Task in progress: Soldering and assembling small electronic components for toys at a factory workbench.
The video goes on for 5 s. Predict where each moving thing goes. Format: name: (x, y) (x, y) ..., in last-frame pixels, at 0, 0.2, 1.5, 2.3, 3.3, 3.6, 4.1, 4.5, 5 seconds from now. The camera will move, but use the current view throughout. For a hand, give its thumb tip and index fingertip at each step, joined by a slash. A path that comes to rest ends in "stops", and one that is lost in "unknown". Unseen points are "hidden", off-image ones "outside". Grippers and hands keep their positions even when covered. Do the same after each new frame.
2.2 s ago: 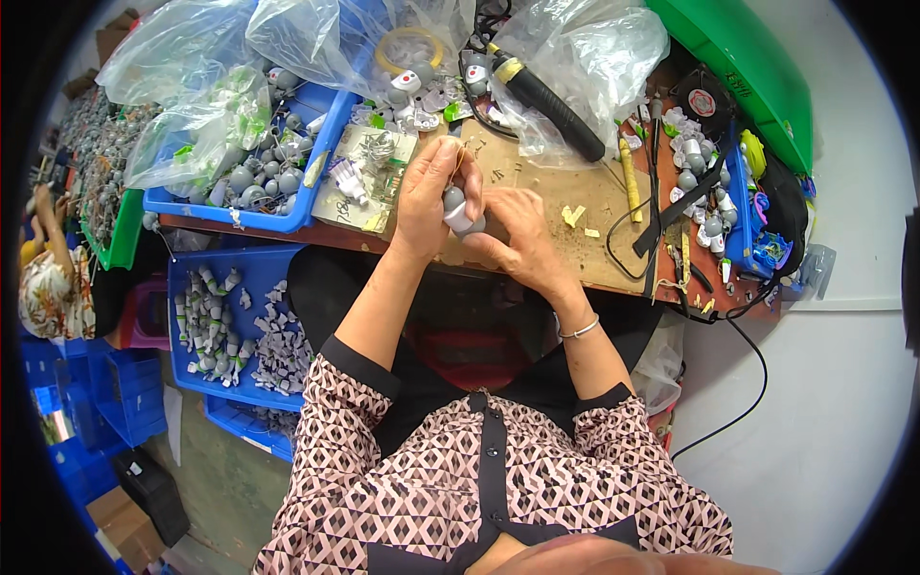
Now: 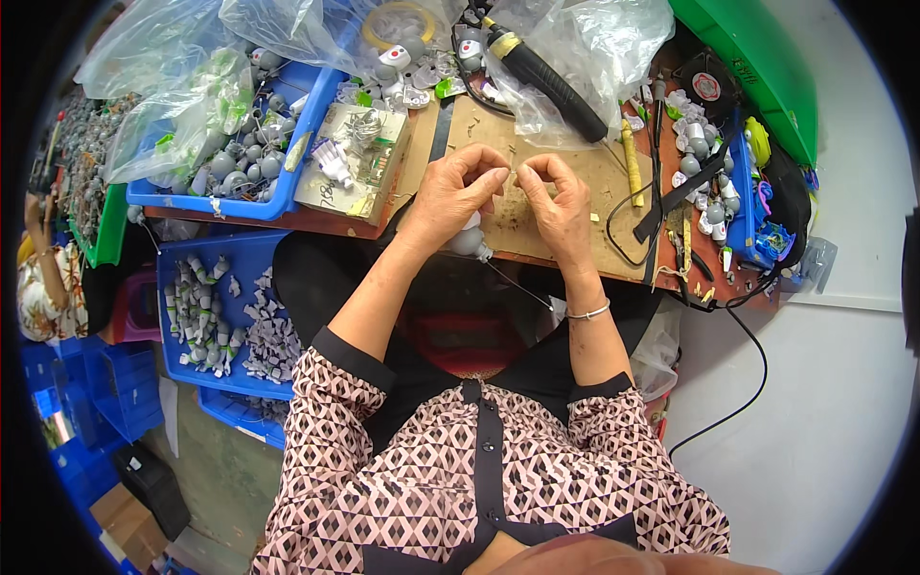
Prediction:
grey and white toy figure with wires: (469, 236) (469, 236) (414, 239) (367, 222) (405, 182) (405, 182) (405, 179) (405, 179) (382, 211)
left hand: (504, 173)/(505, 173) (503, 174)/(505, 173) (444, 251)/(424, 217) (379, 236)/(349, 184) (430, 194)/(385, 158) (428, 195)/(389, 159) unknown

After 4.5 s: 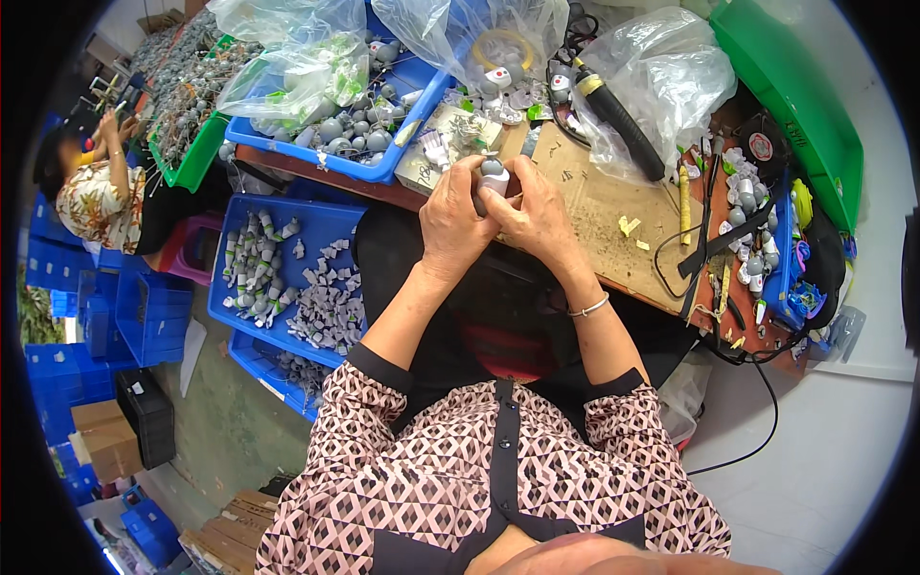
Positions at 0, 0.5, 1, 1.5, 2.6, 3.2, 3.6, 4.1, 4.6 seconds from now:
grey and white toy figure with wires: (492, 180) (466, 202) (481, 211) (534, 227) (528, 254) stops
left hand: (515, 198)/(480, 159) (485, 215)/(452, 174) (494, 225)/(482, 181) (549, 212)/(558, 209) (567, 215)/(566, 212) (567, 218)/(566, 215) (565, 215)/(565, 214) (563, 217)/(560, 218) (561, 216)/(557, 220)
right hand: (483, 192)/(501, 176) (489, 150)/(496, 157) (499, 156)/(503, 171) (609, 206)/(592, 205) (585, 217)/(578, 225) stops

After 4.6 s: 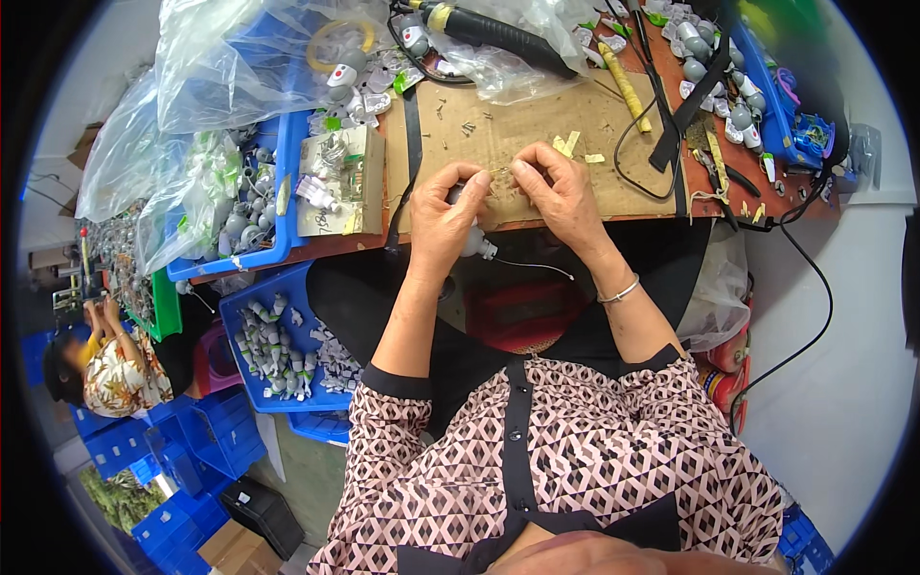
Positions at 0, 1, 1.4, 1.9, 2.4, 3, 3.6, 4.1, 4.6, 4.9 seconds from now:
grey and white toy figure with wires: (473, 234) (472, 235) (464, 178) (476, 168) (487, 160) (450, 160) (481, 134) stops
left hand: (488, 174)/(488, 179) (477, 169)/(485, 174) (489, 161)/(484, 162) (510, 169)/(514, 162) (491, 187)/(498, 182) (444, 187)/(442, 171) (502, 204)/(509, 186) (514, 201)/(515, 192) (512, 189)/(513, 181) (517, 191)/(517, 181)
right hand: (515, 163)/(516, 171) (500, 187)/(508, 179) (543, 146)/(530, 149) (539, 148)/(530, 134) (524, 172)/(513, 161) (510, 181)/(504, 160) (556, 166)/(552, 156) (562, 196)/(565, 189) (545, 197)/(553, 189) (543, 197)/(553, 190)

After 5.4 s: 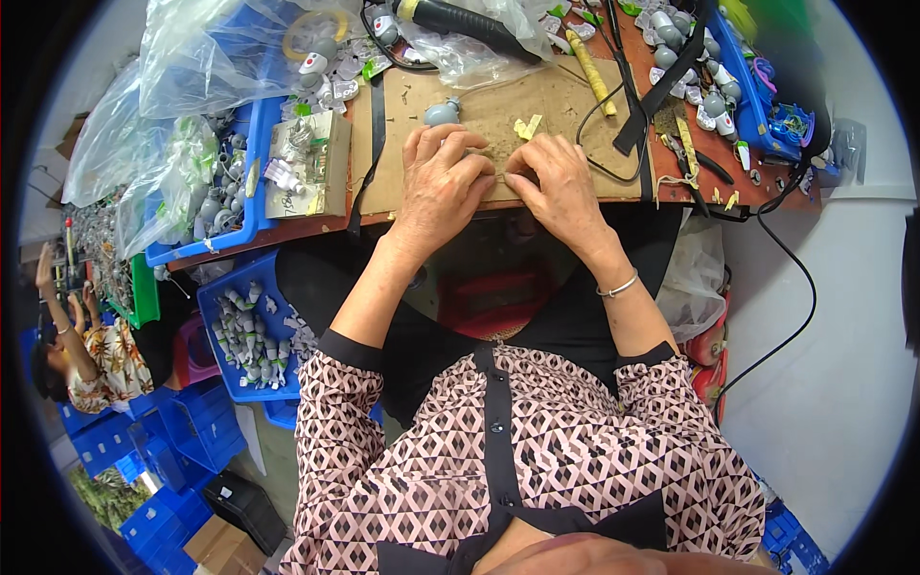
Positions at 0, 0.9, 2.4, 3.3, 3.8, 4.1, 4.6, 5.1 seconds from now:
soldering iron with grey and black handle: (612, 20) (612, 20) (612, 20) (612, 20) (612, 20) outside (741, 65) (633, 197)
left hand: (489, 178)/(486, 171) (489, 145)/(486, 139) unknown
right hand: (511, 177)/(519, 169) (542, 135)/(547, 126) (520, 161)/(519, 149) (511, 156)/(512, 147) (602, 24)/(600, 16) outside (716, 78)/(736, 45) (655, 196)/(642, 189)

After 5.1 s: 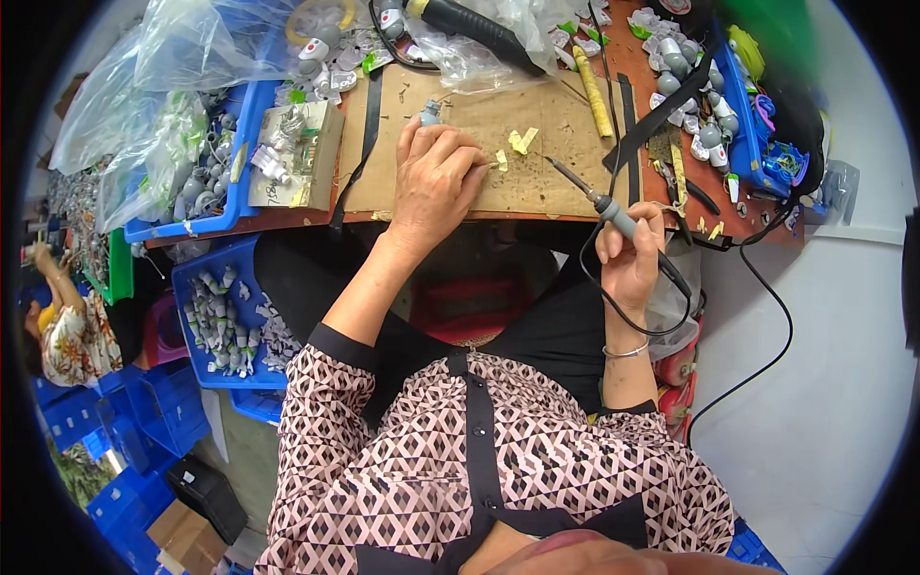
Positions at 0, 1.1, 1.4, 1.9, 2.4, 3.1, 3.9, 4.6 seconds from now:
soldering iron with grey and black handle: (621, 220) (394, 114) (382, 110) (380, 109) (382, 110) (456, 104) (390, 107) (381, 107)
left hand: (480, 167)/(477, 163) (493, 161)/(486, 127) (491, 162)/(486, 124) (492, 164)/(485, 121) (491, 165)/(486, 122) (492, 168)/(487, 158) (489, 161)/(486, 134) (488, 160)/(486, 123)
right hand: (641, 220)/(628, 211) (401, 125)/(393, 102) (387, 125)/(380, 100) (385, 124)/(380, 101) (389, 127)/(381, 102) (469, 109)/(455, 91) (394, 119)/(389, 100) (386, 115)/(381, 98)

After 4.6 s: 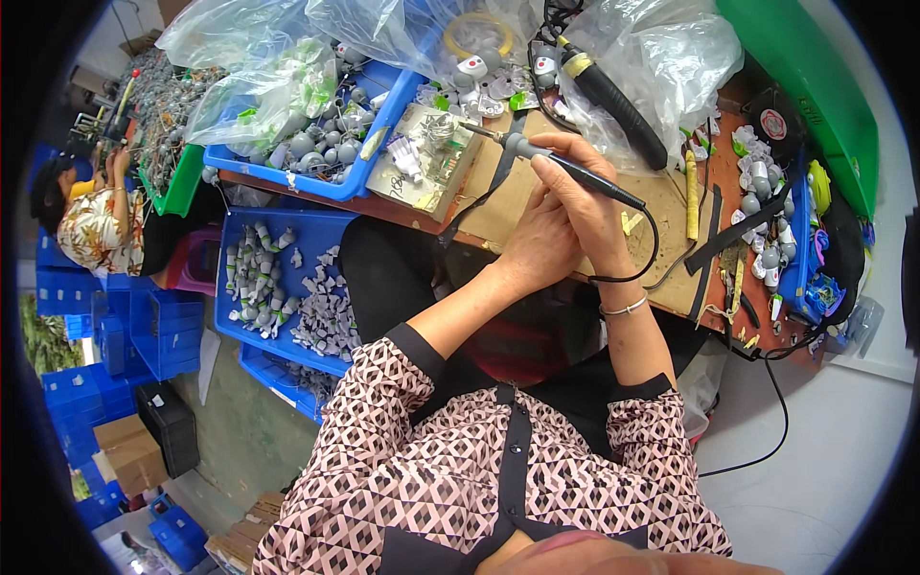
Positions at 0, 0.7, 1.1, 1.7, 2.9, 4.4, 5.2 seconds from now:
soldering iron with grey and black handle: (545, 158) (627, 199) (650, 304) (633, 309) stops
left hand: (592, 228)/(602, 196) (585, 233)/(585, 226) (585, 233)/(583, 231) (583, 231)/(584, 228) (582, 235)/(582, 232) stops
right hand: (535, 162)/(531, 143) (622, 205)/(621, 177) (642, 317)/(656, 295) (622, 322)/(635, 302) stops

